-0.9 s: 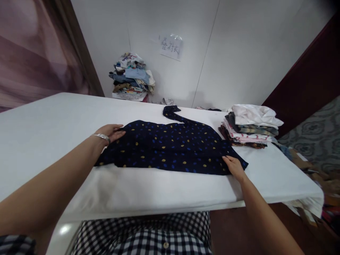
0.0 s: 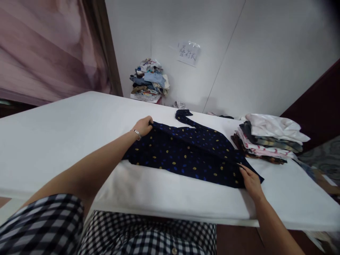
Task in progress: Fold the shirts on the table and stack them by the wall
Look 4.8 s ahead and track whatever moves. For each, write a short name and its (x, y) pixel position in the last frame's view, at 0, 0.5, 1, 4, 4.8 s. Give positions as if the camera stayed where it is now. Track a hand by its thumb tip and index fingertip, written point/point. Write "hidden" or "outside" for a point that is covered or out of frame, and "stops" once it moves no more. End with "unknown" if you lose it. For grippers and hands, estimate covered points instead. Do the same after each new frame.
navy shirt with blue and yellow dots: (189, 151) (179, 148) (180, 149) (176, 148) (185, 152)
left hand: (150, 127)/(154, 123) (139, 125)/(141, 123) (131, 146)/(132, 144) unknown
right hand: (239, 168)/(237, 164) (240, 169)/(235, 162) (236, 178)/(229, 171) (234, 166)/(230, 159) (197, 158)/(197, 150)

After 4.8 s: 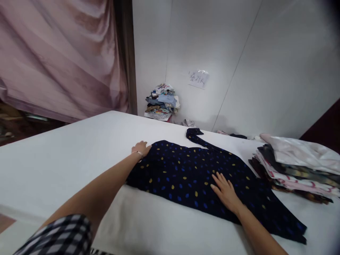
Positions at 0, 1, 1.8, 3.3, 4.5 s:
navy shirt with blue and yellow dots: (199, 177) (190, 176) (193, 177) (187, 174) (187, 177)
left hand: (151, 145)/(148, 144) (158, 138)/(156, 134) (164, 142)/(164, 144) (168, 169)/(166, 160) (166, 170)/(166, 160)
right hand: (213, 186)/(213, 176) (210, 186)/(211, 176) (210, 186)/(211, 175) (210, 180)/(211, 172) (226, 129)/(223, 129)

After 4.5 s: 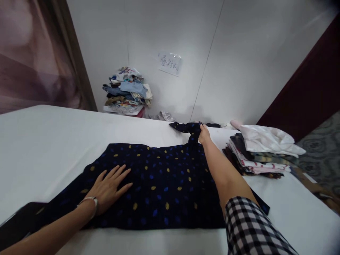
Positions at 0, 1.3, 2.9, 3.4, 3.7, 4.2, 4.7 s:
navy shirt with blue and yellow dots: (159, 186) (163, 186) (160, 197) (166, 197) (174, 187) (160, 195) (150, 192)
left hand: (130, 183)/(131, 169) (134, 147)/(136, 145) (104, 168)/(110, 168) (119, 160)/(120, 155) (120, 152)/(122, 152) (129, 161)/(132, 157) (120, 170)/(137, 170)
right hand: (200, 122)/(197, 122) (205, 139)/(202, 139) (254, 241)/(253, 231) (250, 254)/(249, 243) unknown

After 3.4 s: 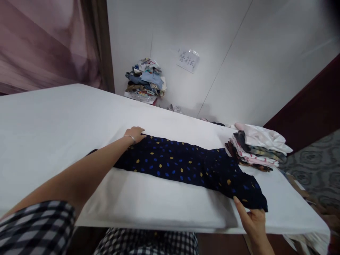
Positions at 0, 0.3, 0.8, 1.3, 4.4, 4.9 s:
navy shirt with blue and yellow dots: (181, 163) (183, 163) (177, 160) (171, 157) (168, 158) (180, 161)
left hand: (145, 135)/(144, 132) (145, 129)/(145, 130) (154, 136)/(155, 134) (152, 138)/(159, 143) unknown

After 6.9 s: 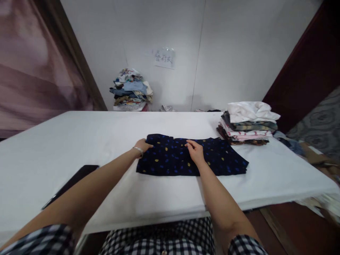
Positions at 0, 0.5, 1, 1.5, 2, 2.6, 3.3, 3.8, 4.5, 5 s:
navy shirt with blue and yellow dots: (189, 157) (157, 155) (158, 155) (163, 157) (160, 157) (176, 156) (178, 155) (176, 157) (178, 159) (177, 157)
left hand: (153, 146)/(148, 144) (121, 150)/(114, 149) (123, 151)/(116, 150) (124, 150)/(118, 151) (127, 137)/(126, 138) (152, 143)/(150, 141) (156, 149)/(152, 143) (161, 139)/(160, 133) (179, 143)/(179, 135) (180, 142)/(180, 138)
right hand: (188, 144)/(185, 141) (205, 141)/(205, 138) (209, 146)/(208, 145) (135, 161)/(135, 150) (136, 161)/(138, 154) (169, 155)/(171, 148) (176, 155)/(181, 145) (177, 177)/(177, 178) (184, 173)/(184, 177) (179, 162)/(176, 167)

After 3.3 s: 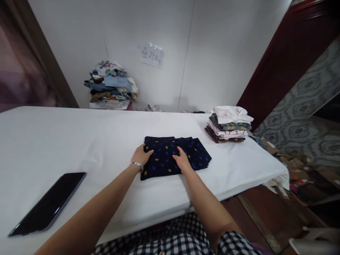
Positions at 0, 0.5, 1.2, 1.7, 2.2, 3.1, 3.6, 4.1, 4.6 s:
navy shirt with blue and yellow dots: (174, 155) (173, 157) (172, 159) (173, 157) (172, 158) (172, 155) (176, 127) (166, 160) (165, 160)
left hand: (152, 150)/(145, 144) (157, 140)/(155, 133) (173, 143)/(172, 136) (174, 143)/(173, 138) (173, 141)/(172, 137) (174, 142)/(172, 138) (170, 111)/(168, 110) unknown
right hand: (173, 155)/(176, 145) (180, 175)/(178, 176) (185, 171)/(184, 174) (178, 161)/(175, 166) (183, 167)/(182, 172) (176, 155)/(174, 162) (189, 132)/(189, 133) (188, 172)/(184, 175) (185, 161)/(187, 152)

